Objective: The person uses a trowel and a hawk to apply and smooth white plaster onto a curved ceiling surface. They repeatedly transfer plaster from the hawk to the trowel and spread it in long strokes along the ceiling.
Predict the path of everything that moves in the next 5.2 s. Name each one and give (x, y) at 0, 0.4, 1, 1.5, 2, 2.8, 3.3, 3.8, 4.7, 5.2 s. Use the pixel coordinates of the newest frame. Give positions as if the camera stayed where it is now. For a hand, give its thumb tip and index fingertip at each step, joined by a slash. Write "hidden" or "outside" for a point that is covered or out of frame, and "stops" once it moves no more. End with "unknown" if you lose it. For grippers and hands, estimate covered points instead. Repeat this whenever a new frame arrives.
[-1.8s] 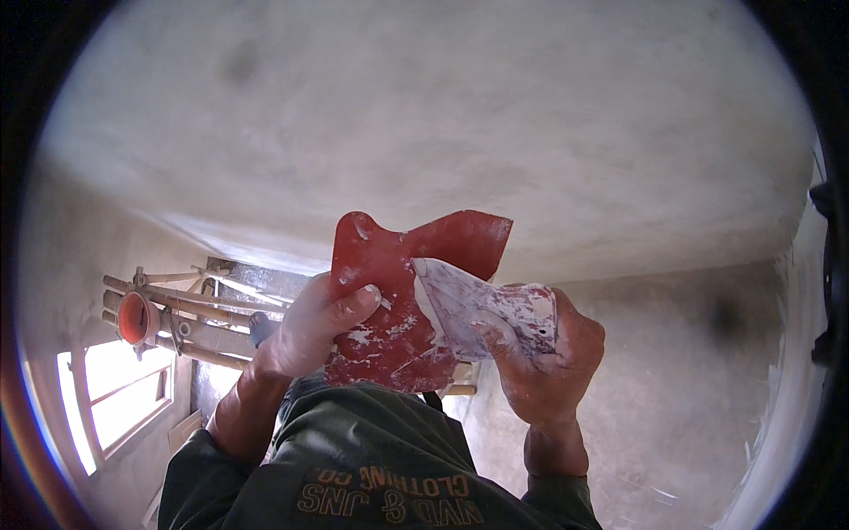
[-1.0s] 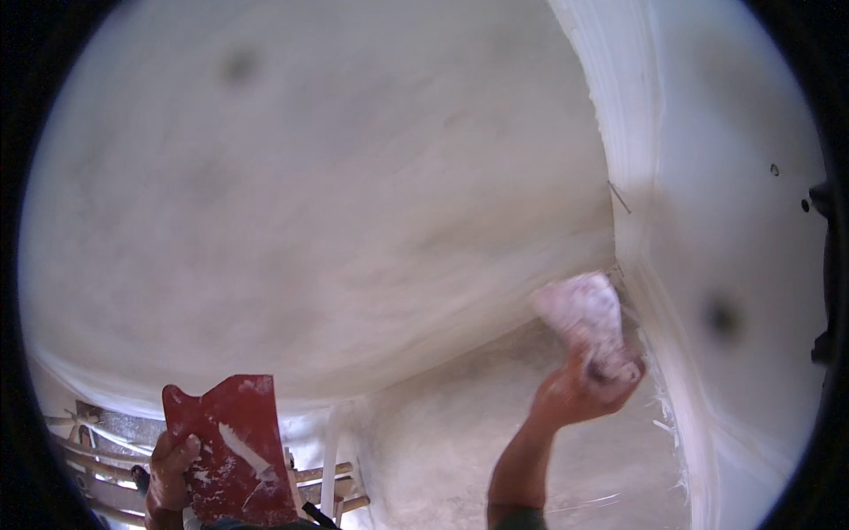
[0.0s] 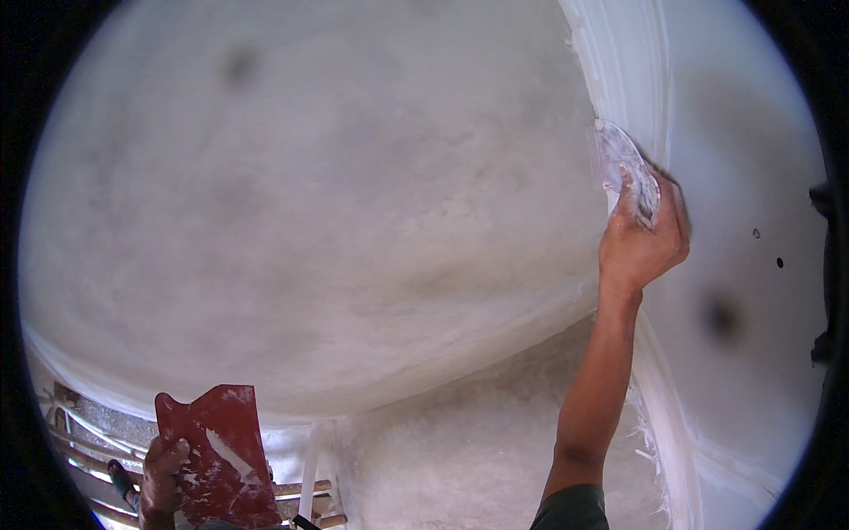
red plastic plaster hawk: (218, 453) (218, 454) (220, 454) (225, 452) (223, 454) (223, 451) (210, 446) (179, 436) (121, 416) (144, 455)
plaster-covered scraper trowel: (625, 170) (603, 191) (595, 195) (606, 145) (611, 169) (603, 207) (593, 225) (590, 237) (561, 172) (233, 473)
left hand: (181, 445)/(190, 427) (183, 445)/(192, 426) (183, 444)/(191, 427) (185, 442)/(197, 425) (184, 444)/(190, 424) (182, 442)/(188, 423) (169, 428)/(176, 425) (147, 416)/(156, 414) (93, 390)/(106, 392) (91, 425)/(111, 421)
right hand: (633, 180)/(646, 169) (600, 205)/(610, 200) (589, 212)/(603, 197) (611, 156)/(627, 151) (610, 181)/(622, 173) (596, 215)/(604, 217) (588, 235)/(602, 223) (581, 241)/(593, 240) (547, 182)/(568, 176) (242, 506)/(227, 500)

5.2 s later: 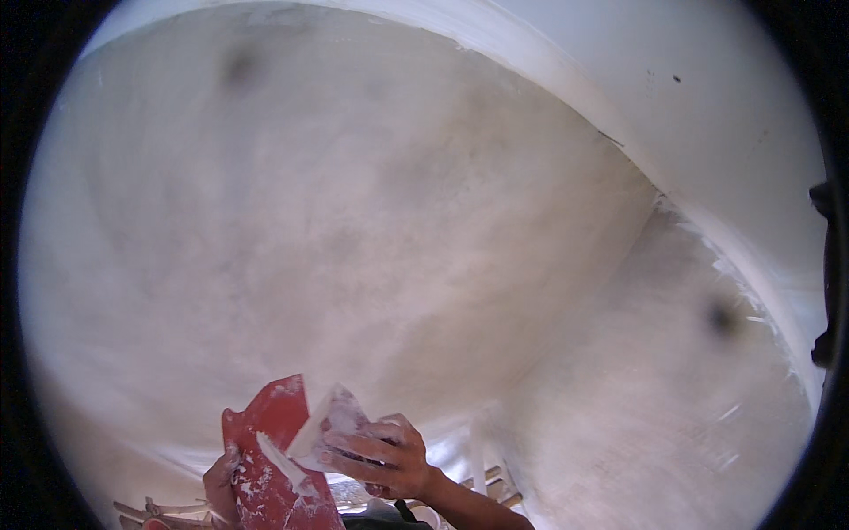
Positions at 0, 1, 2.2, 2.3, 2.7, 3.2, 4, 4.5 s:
red plastic plaster hawk: (275, 457) (288, 436) (365, 480) (373, 480) (430, 462) (447, 464) (460, 475) (390, 406)
plaster-covered scraper trowel: (337, 431) (399, 434) (478, 491) (474, 493) (518, 486) (512, 492) (528, 465) (666, 274)
left hand: (225, 446)/(243, 441) (247, 428)/(259, 433) (329, 489)/(338, 496) (340, 486)/(350, 495) (402, 463)/(405, 458) (420, 481)/(422, 463) (434, 502)/(438, 476) (365, 378)/(359, 375)
right hand: (353, 463)/(330, 449) (402, 442)/(406, 427) (476, 498)/(479, 488) (477, 500)/(481, 490) (520, 500)/(524, 491) (514, 510)/(519, 496) (521, 490)/(533, 474) (668, 291)/(674, 283)

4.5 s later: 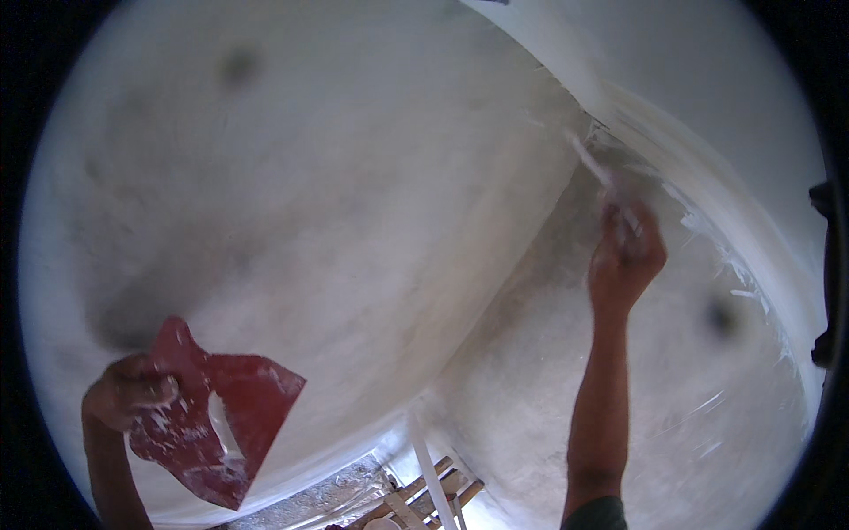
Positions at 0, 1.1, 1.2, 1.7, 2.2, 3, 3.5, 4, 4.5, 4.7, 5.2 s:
red plastic plaster hawk: (215, 413) (222, 441) (225, 437) (225, 438) (224, 440) (236, 440) (212, 457) (188, 475) (202, 469) (209, 471) (271, 504)
plaster-covered scraper trowel: (604, 180) (553, 68) (566, 88) (559, 100) (553, 96) (350, 361) (190, 412) (162, 466) (174, 463) (182, 465) (241, 433)
left hand: (167, 381)/(180, 376) (185, 422)/(204, 423) (189, 420)/(207, 423) (193, 423)/(203, 424) (192, 425)/(205, 433) (189, 413)/(198, 405) (166, 458)/(182, 464) (155, 508)/(169, 507) (157, 513)/(179, 520) (166, 509)/(183, 512) (214, 489)/(227, 486)
right hand: (611, 206)/(618, 194) (572, 93)/(580, 77) (566, 112)/(572, 93) (561, 102)/(561, 77) (557, 121)/(561, 98) (369, 389)/(373, 369) (402, 279)/(406, 295) (530, 67)/(537, 71) (532, 73)/(535, 75) (548, 100)/(544, 104) (320, 464)/(312, 423)

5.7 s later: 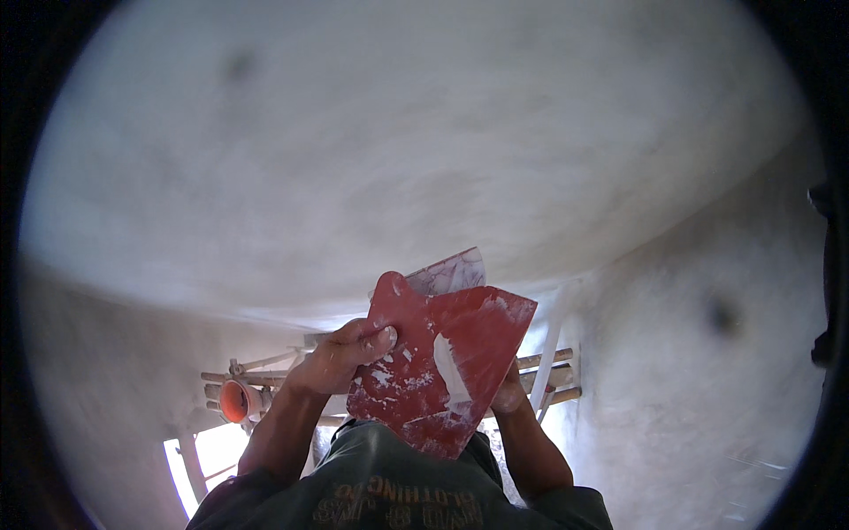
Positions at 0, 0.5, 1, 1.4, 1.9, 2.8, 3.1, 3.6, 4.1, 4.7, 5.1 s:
red plastic plaster hawk: (435, 362) (435, 350) (415, 335) (416, 335) (428, 362) (426, 355) (429, 357) (431, 358) (434, 358) (436, 357) (442, 361)
plaster-covered scraper trowel: (451, 277) (525, 261) (512, 329) (485, 335) (507, 327) hidden hidden hidden hidden hidden hidden
left hand: (389, 328)/(413, 327) (383, 322)/(397, 332) (399, 339)/(405, 315) (406, 344)/(415, 320) (409, 377)/(414, 347) (395, 375)/(400, 339) (397, 375)/(405, 339) (402, 376)/(408, 341) unknown
right hand: (487, 378)/(478, 325) (528, 302)/(533, 285) (525, 348)/(535, 317) (499, 344)/(506, 312) (518, 348)/(528, 313) unknown

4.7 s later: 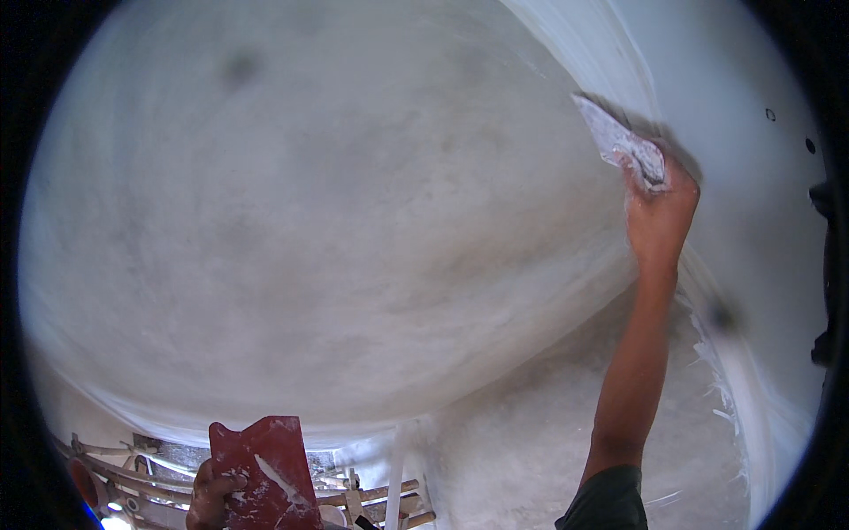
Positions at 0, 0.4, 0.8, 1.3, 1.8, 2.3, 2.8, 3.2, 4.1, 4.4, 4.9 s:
red plastic plaster hawk: (265, 473) (271, 477) (270, 477) (272, 473) (266, 440) (228, 437) (228, 445) (235, 443) (214, 394) (221, 411) (231, 431)
plaster-covered scraper trowel: (621, 143) (620, 129) (603, 156) (621, 159) (335, 427) (442, 312) (482, 65) (560, 87) (263, 397) (410, 213) (550, 20)
left hand: (240, 486)/(245, 458) (244, 485)/(247, 460) (242, 485)/(248, 459) (243, 482)/(247, 454) (230, 445)/(245, 427) (189, 433)/(214, 415) (201, 441)/(210, 426) (196, 428)/(200, 418) (185, 407)/(202, 386) (193, 431)/(206, 397) (203, 436)/(216, 420)
right hand: (630, 161)/(638, 141) (632, 150)/(642, 123) (601, 172)/(608, 146) (621, 176)/(626, 145) (337, 437)/(341, 406) (437, 322)/(441, 305) (491, 118)/(483, 47) (534, 131)/(551, 97) (294, 427)/(267, 389) (408, 224)/(410, 184) (556, 34)/(567, 25)

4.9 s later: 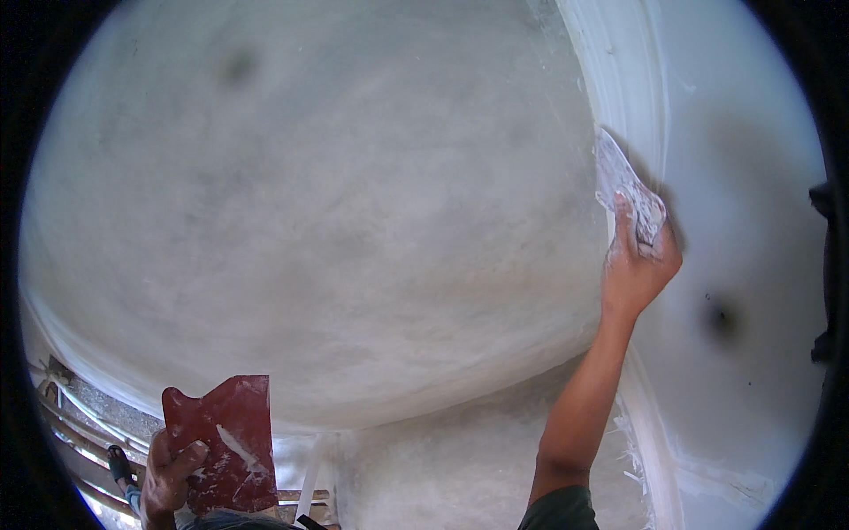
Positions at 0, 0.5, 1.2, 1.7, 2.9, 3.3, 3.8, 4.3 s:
red plastic plaster hawk: (224, 443) (223, 442) (220, 438) (224, 440) hidden (122, 431) (226, 436) (227, 445)
plaster-covered scraper trowel: (626, 189) (627, 173) (606, 181) (643, 204) (273, 471) (282, 475) (334, 475) (302, 482)
left hand: (198, 448)/(202, 426) (199, 448)/(204, 427) (196, 447)/(204, 425) (193, 443)/(198, 420) (54, 361)/(61, 356) (111, 394)/(130, 403) (210, 422)/(207, 409) (211, 418)/(205, 409)
right hand: (625, 204)/(634, 199) (635, 185)/(646, 173) (608, 200)/(616, 170) (641, 213)/(644, 214) (280, 479)/(277, 456) (286, 479)/(286, 458) (331, 479)/(336, 476) (297, 493)/(304, 485)

